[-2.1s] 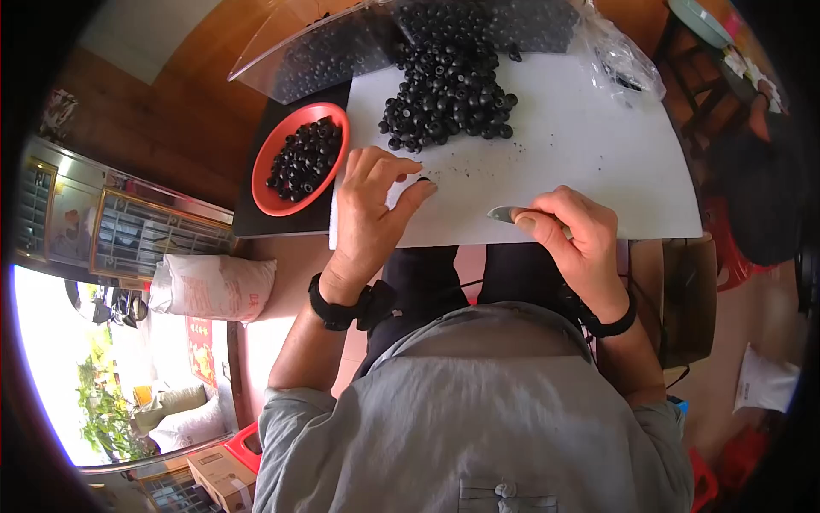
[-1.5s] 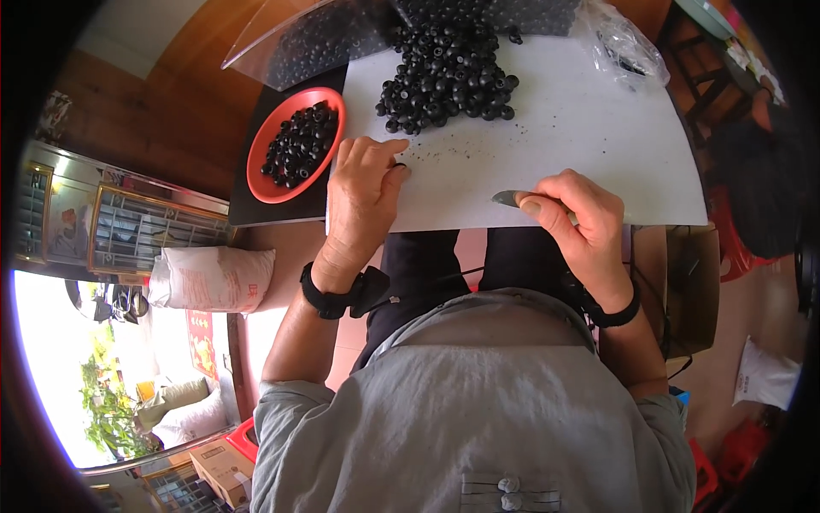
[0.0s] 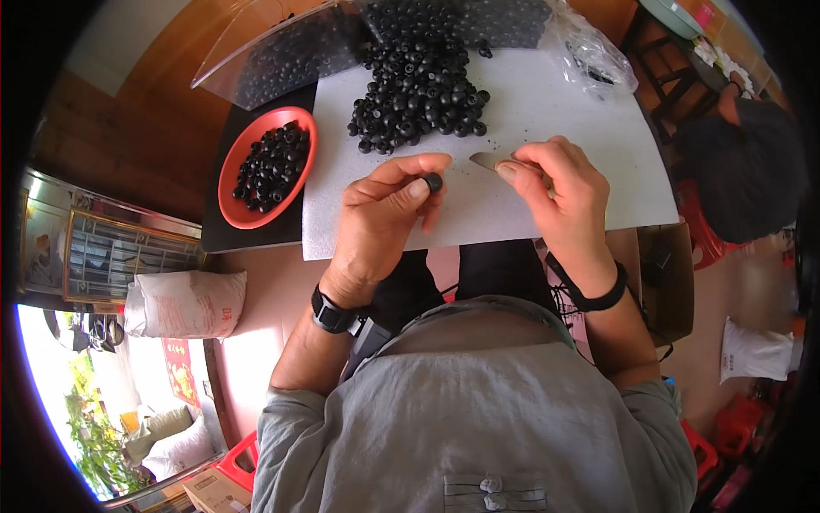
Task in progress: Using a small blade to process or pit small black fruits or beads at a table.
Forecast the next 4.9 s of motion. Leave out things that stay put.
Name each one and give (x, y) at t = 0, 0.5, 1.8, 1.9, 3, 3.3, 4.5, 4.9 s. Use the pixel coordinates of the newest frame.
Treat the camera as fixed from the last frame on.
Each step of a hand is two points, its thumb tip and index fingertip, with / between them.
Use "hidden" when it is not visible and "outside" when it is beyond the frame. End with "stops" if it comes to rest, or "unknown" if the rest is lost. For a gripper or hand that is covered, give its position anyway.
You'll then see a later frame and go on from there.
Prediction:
small knife: (489, 162) (474, 184) (484, 198) stops
small black bead: (432, 183) (451, 190) (324, 161) (297, 151) hidden hidden hidden hidden
left hand: (420, 180)/(438, 163) (445, 194)/(464, 168) (335, 176)/(343, 150) (300, 172)/(306, 146) outside/(604, 510) (393, 159)/(400, 141) (389, 202)/(388, 188) (383, 202)/(394, 189)
right hand: (503, 167)/(522, 166) (487, 188)/(511, 198) (494, 197)/(515, 205) stops

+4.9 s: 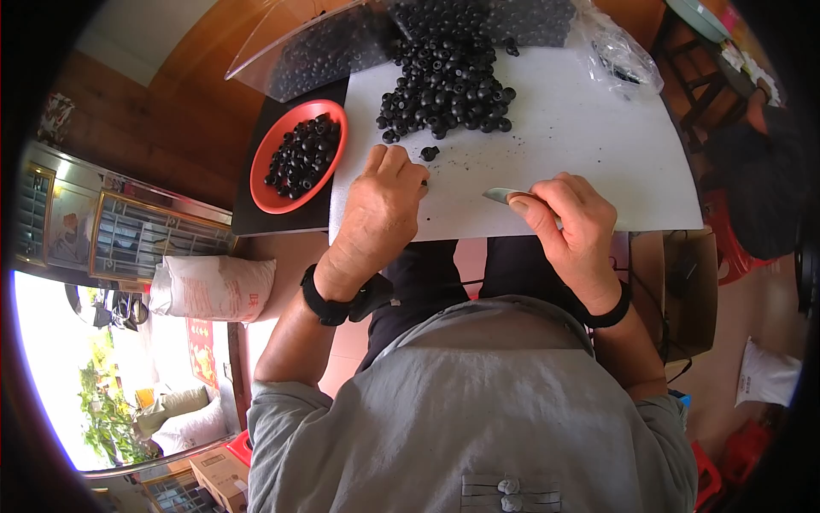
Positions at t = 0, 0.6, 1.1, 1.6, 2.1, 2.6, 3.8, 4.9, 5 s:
small knife: (502, 196) (516, 185) (503, 186) (500, 189) (509, 186) (501, 188) (525, 195) stops
small black bead: (423, 183) (453, 186) (484, 189) (480, 190) (478, 187) (479, 190) hidden hidden hidden
small black bead: (429, 154) (429, 154) (429, 154) (429, 154) (429, 154) (429, 154) (429, 152) (406, 185) (404, 185)
left hand: (410, 194)/(421, 182) (452, 198)/(466, 182) (474, 189)/(493, 171) (476, 192)/(496, 170) (474, 190)/(493, 170) (476, 192)/(496, 173) (434, 158)/(427, 146) (401, 191)/(399, 177) (402, 194)/(402, 178)
right hand: (517, 196)/(537, 203) (528, 190)/(543, 196) (518, 189)/(536, 199) (515, 192)/(536, 202) (522, 191)/(539, 201) (516, 190)/(535, 201) (535, 197)/(544, 205) stops

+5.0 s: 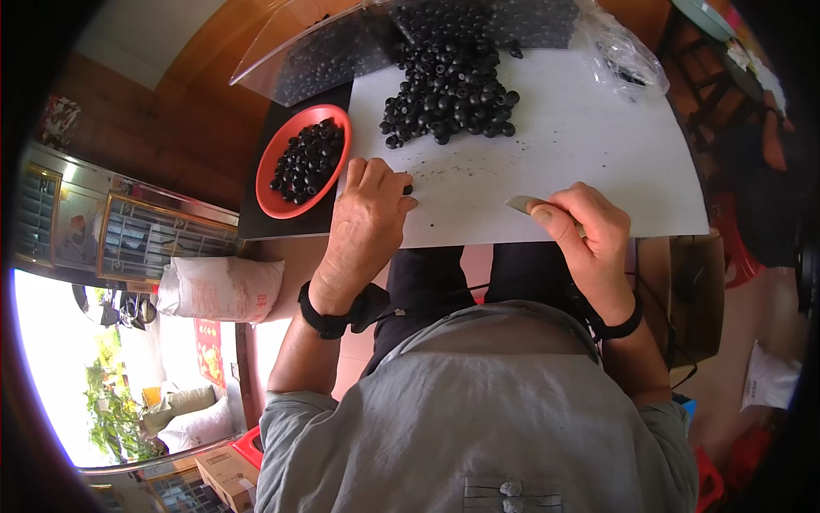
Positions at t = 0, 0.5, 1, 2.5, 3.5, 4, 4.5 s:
small knife: (524, 204) (513, 189) (503, 187) (504, 199) (509, 190) (514, 196) (514, 197)
small black bead: (407, 190) (471, 191) (482, 191) (483, 195) (437, 185) hidden hidden
left hand: (406, 198)/(405, 183) (465, 196)/(481, 179) (478, 196)/(498, 170) (480, 198)/(498, 178) (425, 193)/(435, 157) (435, 154)/(409, 95) (457, 160)/(450, 103)
right hand: (536, 205)/(547, 210) (527, 195)/(541, 205) (519, 191)/(541, 206) (517, 202)/(538, 211) (523, 194)/(542, 206) (530, 199)/(542, 206) (530, 200)/(541, 206)

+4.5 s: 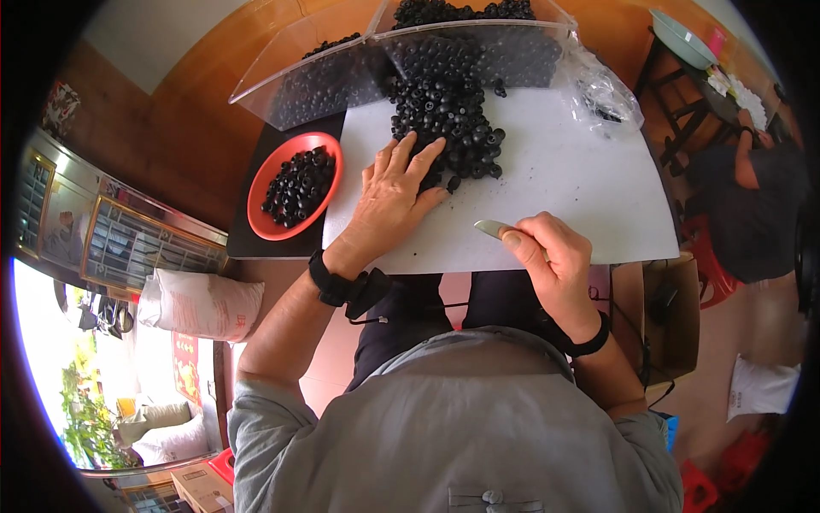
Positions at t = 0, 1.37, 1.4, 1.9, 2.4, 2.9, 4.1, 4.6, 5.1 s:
small knife: (492, 228) (493, 229) (494, 230) (494, 232) (446, 245) (441, 233) (481, 224) (476, 225) (473, 234)
small black bead: hidden (403, 231) (404, 229) (409, 223) (368, 230) (356, 235) (456, 223) stops
left hand: (440, 193)/(436, 139) (394, 238)/(406, 227) (392, 238)/(401, 226) (397, 231)/(406, 219) (366, 240)/(368, 224) (345, 238)/(359, 219) (448, 226)/(468, 205) (451, 231)/(468, 207) (449, 231)/(469, 212)
right hand: (506, 231)/(517, 236) (509, 231)/(518, 238) (509, 231)/(519, 237) (508, 232)/(518, 238) (466, 251)/(481, 254) (462, 238)/(472, 240) (494, 224)/(512, 233) (489, 223)/(512, 236) (487, 231)/(509, 239)

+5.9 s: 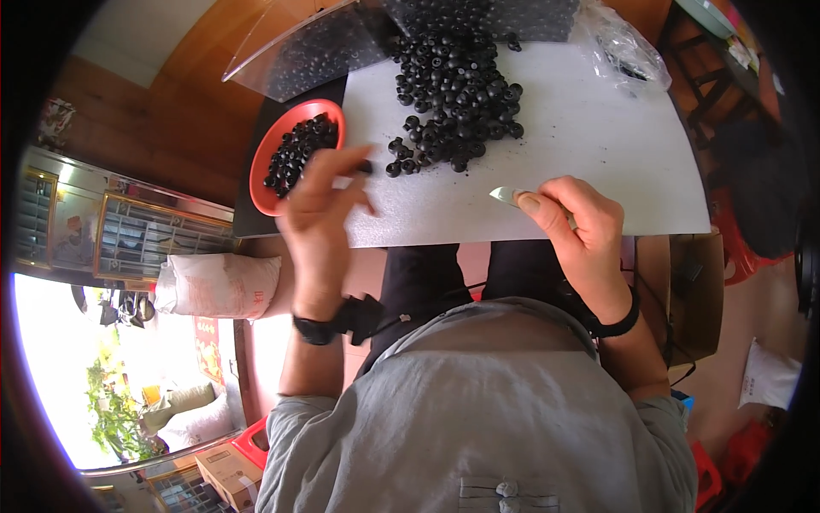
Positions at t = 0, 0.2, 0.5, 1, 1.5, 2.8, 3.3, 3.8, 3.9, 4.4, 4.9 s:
small knife: (507, 196) (505, 197) (505, 198) (506, 202) (507, 204) (508, 185) (503, 189) (514, 192) (515, 189) (505, 193) (524, 199)
small black bead: (393, 169) (393, 169) (392, 166) (381, 173) (380, 179) (487, 192) (485, 194) (486, 192) (484, 193) (488, 197) (287, 136)
left hand: (362, 183)/(371, 151) (287, 166)/(286, 138) (390, 173)/(385, 159) (374, 185)/(386, 167) (380, 185)/(375, 178) (478, 196)/(497, 169) (479, 199)/(497, 173) (479, 195)/(498, 171) (479, 198)/(500, 172) (486, 202)/(507, 178) (296, 150)/(298, 122)

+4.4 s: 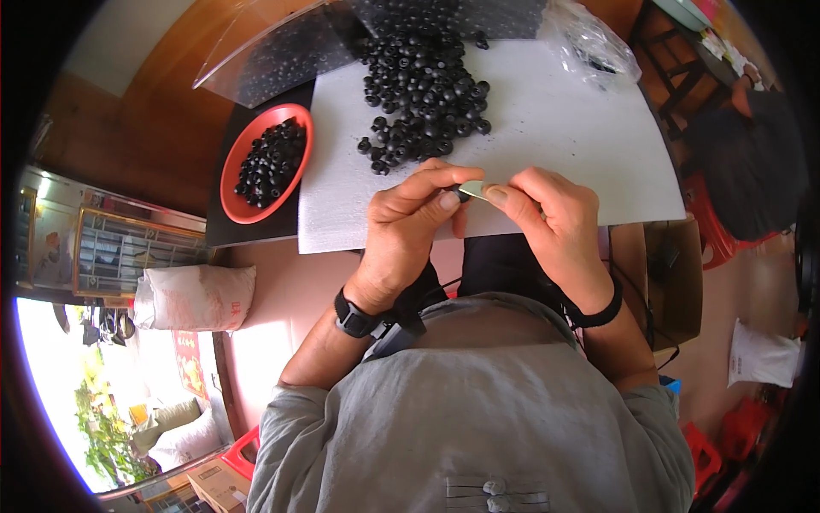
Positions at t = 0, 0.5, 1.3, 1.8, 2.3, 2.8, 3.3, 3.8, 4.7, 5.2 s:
small knife: (477, 190) (496, 195) (493, 193) (486, 185) (477, 185) (471, 191) (463, 211) (478, 195) (473, 208) (506, 198)
small black bead: (459, 194) (257, 141) hidden hidden hidden hidden hidden hidden hidden hidden
small black bead: (381, 167) (381, 167) (371, 169) (402, 187) (452, 190) (454, 197) (458, 197) (458, 200) (457, 200) (247, 154)
left hand: (457, 199)/(478, 175) (265, 155)/(266, 127) (373, 177)/(369, 166) (403, 193)/(412, 175) (441, 197)/(459, 170) (449, 202)/(468, 174) (452, 199)/(471, 176) (452, 204)/(473, 177) (454, 203)/(476, 185) (251, 166)/(255, 140)
right hand: (490, 189)/(519, 204) (508, 193)/(518, 202) (507, 192)/(518, 200) (501, 187)/(519, 199) (493, 188)/(517, 205) (484, 192)/(516, 208) (482, 200)/(511, 211) (491, 193)/(520, 209) (487, 204)/(517, 215) (519, 197)/(529, 212)

